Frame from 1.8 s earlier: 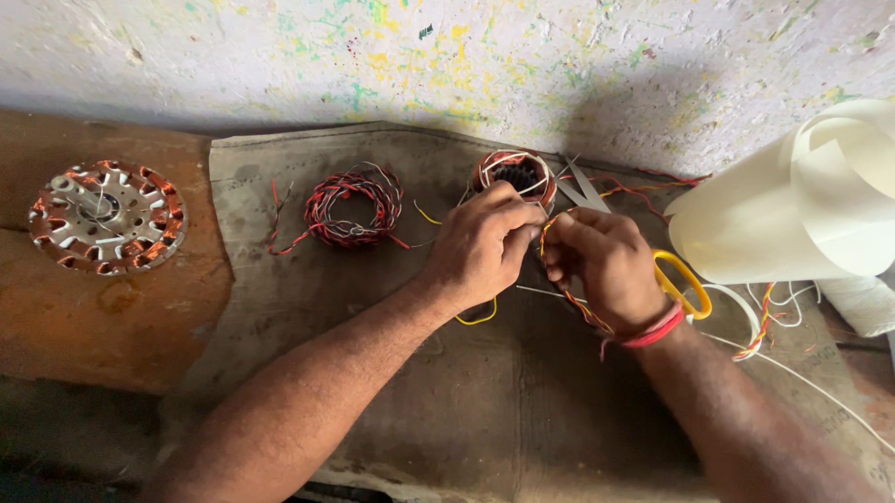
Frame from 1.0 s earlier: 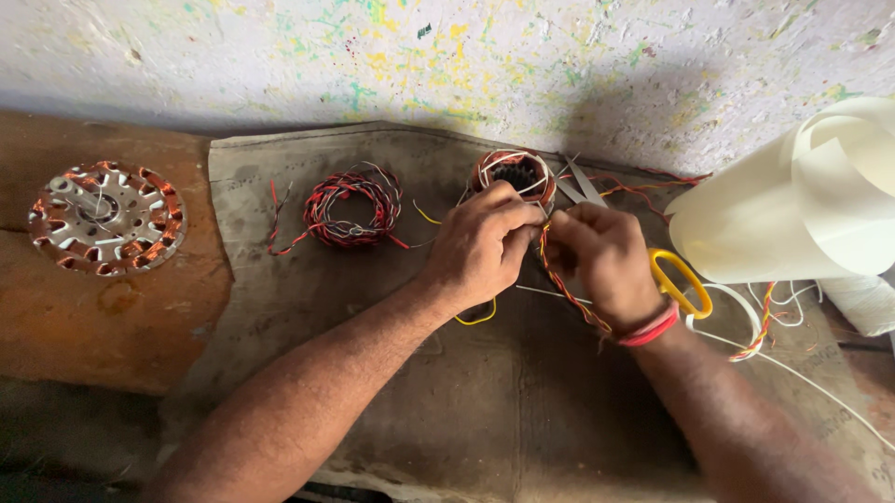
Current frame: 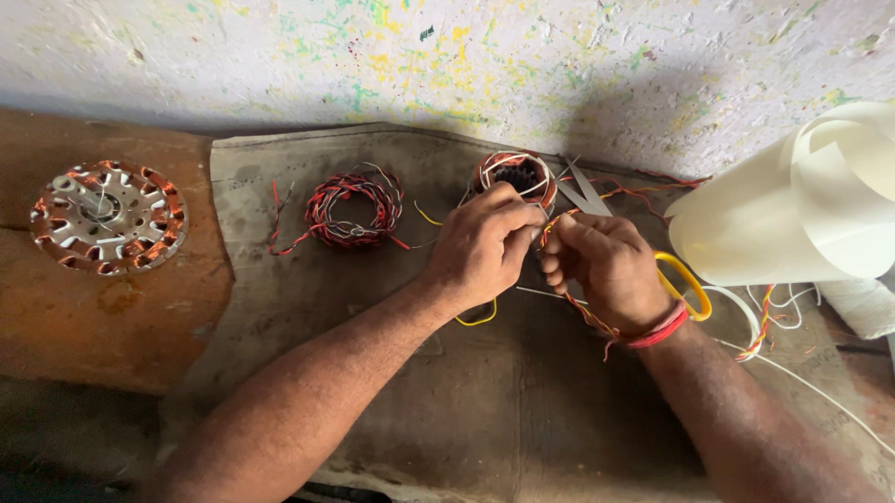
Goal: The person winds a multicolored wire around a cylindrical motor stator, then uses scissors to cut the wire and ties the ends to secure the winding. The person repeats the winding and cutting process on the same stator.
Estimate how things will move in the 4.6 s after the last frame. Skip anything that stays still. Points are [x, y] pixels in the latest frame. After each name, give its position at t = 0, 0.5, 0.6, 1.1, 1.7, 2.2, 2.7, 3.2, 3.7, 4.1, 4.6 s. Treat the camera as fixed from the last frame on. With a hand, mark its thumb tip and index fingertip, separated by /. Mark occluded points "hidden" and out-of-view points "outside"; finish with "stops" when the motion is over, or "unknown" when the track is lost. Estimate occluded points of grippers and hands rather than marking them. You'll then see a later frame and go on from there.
left hand: [535, 227]/[540, 219] [533, 230]/[542, 220] [532, 230]/[541, 220] [538, 227]/[540, 221] [537, 228]/[542, 219] [529, 231]/[541, 219] [527, 230]/[539, 219] [530, 230]/[539, 220] [530, 232]/[541, 221] [457, 178]/[450, 177] [443, 230]/[452, 226]
right hand: [567, 219]/[550, 249] [558, 238]/[561, 228] [555, 237]/[563, 232] [571, 230]/[575, 219] [559, 228]/[552, 244] [558, 240]/[553, 227] [566, 222]/[570, 223] [561, 219]/[564, 215] [557, 207]/[576, 207] [579, 223]/[598, 198] [568, 236]/[583, 209]

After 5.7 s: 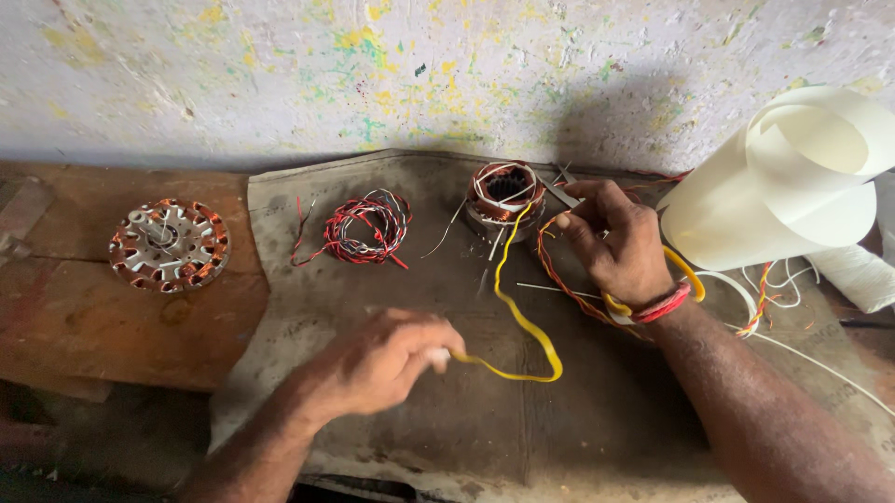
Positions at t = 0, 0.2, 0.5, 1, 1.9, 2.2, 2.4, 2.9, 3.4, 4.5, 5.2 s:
yellow wire: [545, 342] [548, 336] [425, 315] [451, 339] [467, 296] [477, 304] [470, 296] [468, 311] [469, 294] [496, 299] [487, 301]
left hand: [439, 354]/[459, 348] [455, 439]/[479, 430] [428, 448]/[466, 436] [399, 220]/[413, 227] [456, 170]/[462, 197] [455, 201]/[467, 216] [445, 187]/[456, 205] [472, 209]/[476, 218] [496, 224]/[493, 202] [494, 216]/[502, 222] [496, 231]/[504, 224]
right hand: [564, 221]/[573, 193] [564, 222]/[573, 190] [560, 226]/[568, 190] [558, 228]/[566, 203] [565, 244]/[568, 172] [578, 193]/[570, 150] [565, 202]/[580, 165] [545, 191]/[538, 172] [530, 205]/[533, 182] [549, 223]/[563, 220] [542, 250]/[548, 247]

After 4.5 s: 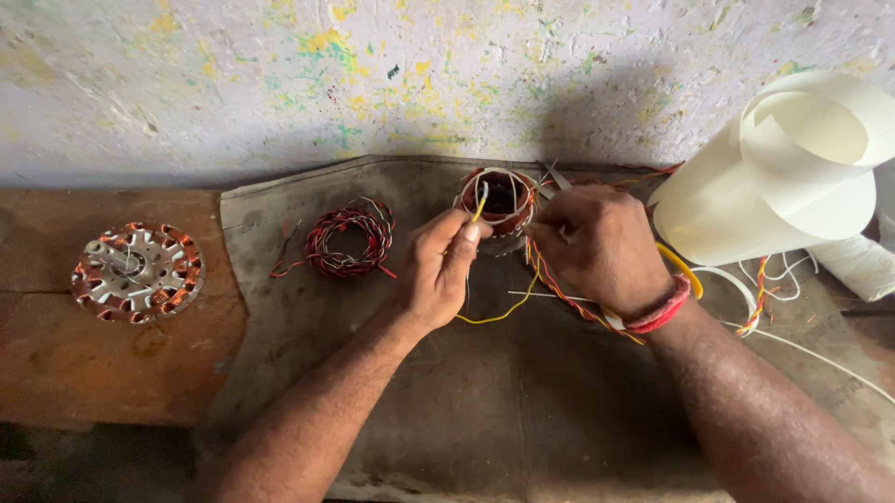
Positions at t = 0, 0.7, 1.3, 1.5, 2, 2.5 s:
yellow wire: [478, 321] [475, 324] [476, 340] stops
left hand: [476, 226]/[484, 231] [479, 241]/[487, 233] [485, 245]/[484, 243] [484, 245]/[486, 243] [488, 250]/[488, 244] [495, 248]/[498, 240]
right hand: [534, 231]/[549, 227] [529, 258]/[534, 254] [516, 263]/[519, 255] [516, 264]/[515, 254] [509, 265]/[500, 252] [507, 250]/[514, 241]

